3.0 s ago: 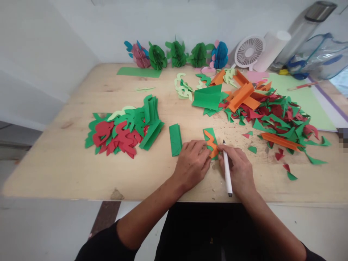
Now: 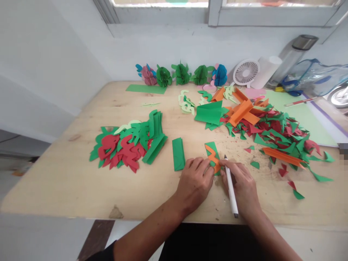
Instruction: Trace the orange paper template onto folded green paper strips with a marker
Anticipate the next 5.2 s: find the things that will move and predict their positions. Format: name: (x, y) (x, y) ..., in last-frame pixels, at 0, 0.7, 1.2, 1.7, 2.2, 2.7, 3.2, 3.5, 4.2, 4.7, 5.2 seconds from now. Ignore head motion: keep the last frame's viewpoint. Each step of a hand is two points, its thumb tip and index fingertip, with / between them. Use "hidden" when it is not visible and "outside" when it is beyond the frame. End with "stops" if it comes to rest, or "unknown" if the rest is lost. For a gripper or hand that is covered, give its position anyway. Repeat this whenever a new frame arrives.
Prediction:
white marker pen: (231, 188) (223, 176) (222, 177) (222, 178) (222, 177) (222, 177) (222, 176) stops
left hand: (213, 172)/(212, 174) (213, 172)/(213, 174) (207, 163)/(210, 159) (210, 164)/(211, 158) (211, 168)/(211, 157) (214, 172)/(213, 156) stops
right hand: (224, 170)/(218, 162) (217, 163)/(209, 154) (217, 164)/(208, 153) (217, 164)/(208, 153) (216, 163)/(208, 152) (217, 163)/(208, 152) (217, 163)/(209, 153) (217, 163)/(209, 151) stops

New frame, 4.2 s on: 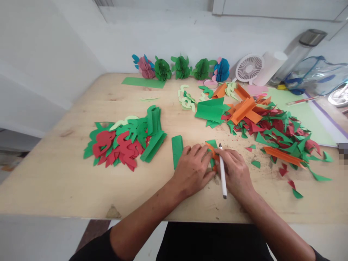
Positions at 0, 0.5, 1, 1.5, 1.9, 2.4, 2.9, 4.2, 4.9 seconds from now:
left hand: (215, 171)/(213, 155) (215, 170)/(214, 154) (215, 170)/(213, 154) (215, 171)/(213, 155) (215, 171)/(213, 155) (215, 170)/(213, 155) (213, 167)/(211, 156) (209, 164)/(210, 160) (209, 164)/(210, 155)

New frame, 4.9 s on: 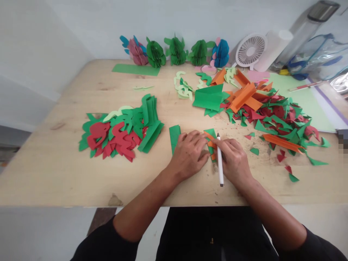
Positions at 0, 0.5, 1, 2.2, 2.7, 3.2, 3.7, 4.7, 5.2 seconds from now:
right hand: (217, 150)/(209, 140) (219, 149)/(213, 143) stops

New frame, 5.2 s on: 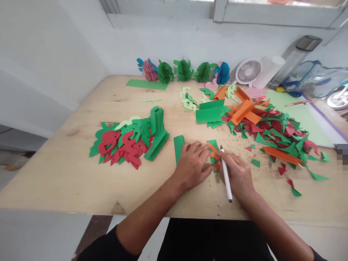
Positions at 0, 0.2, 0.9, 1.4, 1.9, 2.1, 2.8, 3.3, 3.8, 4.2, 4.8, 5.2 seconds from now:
white marker pen: (226, 175) (224, 175) (223, 175) (223, 175) (234, 172) (242, 158) (231, 153) (232, 154) (233, 156) (236, 158) stops
left hand: (212, 166)/(211, 156) (212, 166)/(211, 156) (206, 169)/(211, 156) (202, 175)/(214, 157) stops
right hand: (221, 162)/(214, 155) (219, 162)/(212, 152) (220, 162)/(211, 154) (220, 162)/(211, 154) (220, 157)/(213, 150) (218, 151)/(214, 147) (211, 148)/(211, 149) (213, 149)/(211, 150) (214, 150)/(212, 151) (216, 152)/(215, 152) stops

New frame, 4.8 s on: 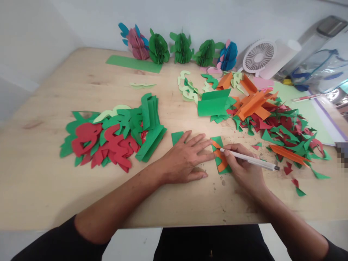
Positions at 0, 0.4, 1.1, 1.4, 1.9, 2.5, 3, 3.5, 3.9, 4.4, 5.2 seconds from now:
white marker pen: (250, 159) (247, 161) (249, 160) (247, 160) (246, 160) (249, 160) (249, 159) (256, 177) (245, 188) (245, 188) (259, 177)
right hand: (224, 152)/(222, 153) (224, 152)/(222, 153) (223, 152)/(222, 155) (222, 152)/(220, 156) (221, 153)/(219, 156) (224, 152)/(222, 154) (224, 151)/(222, 153) (231, 164)/(225, 157) (230, 171)/(221, 162) (230, 171)/(222, 162) (233, 165)/(226, 159)

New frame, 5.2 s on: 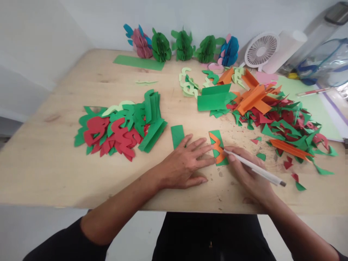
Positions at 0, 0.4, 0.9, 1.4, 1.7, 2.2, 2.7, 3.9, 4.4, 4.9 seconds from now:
white marker pen: (254, 167) (248, 158) (246, 158) (247, 160) (250, 161) (252, 164) (254, 167) (254, 170) (251, 164) (250, 164)
right hand: (229, 157)/(222, 151) (222, 153)/(221, 153) (221, 152)/(219, 152) (222, 153)/(220, 153) (225, 153)/(223, 154) (227, 156)/(225, 156) (228, 158)/(226, 158) (228, 160)/(223, 155) (224, 158)/(222, 160) (223, 159)/(222, 161)

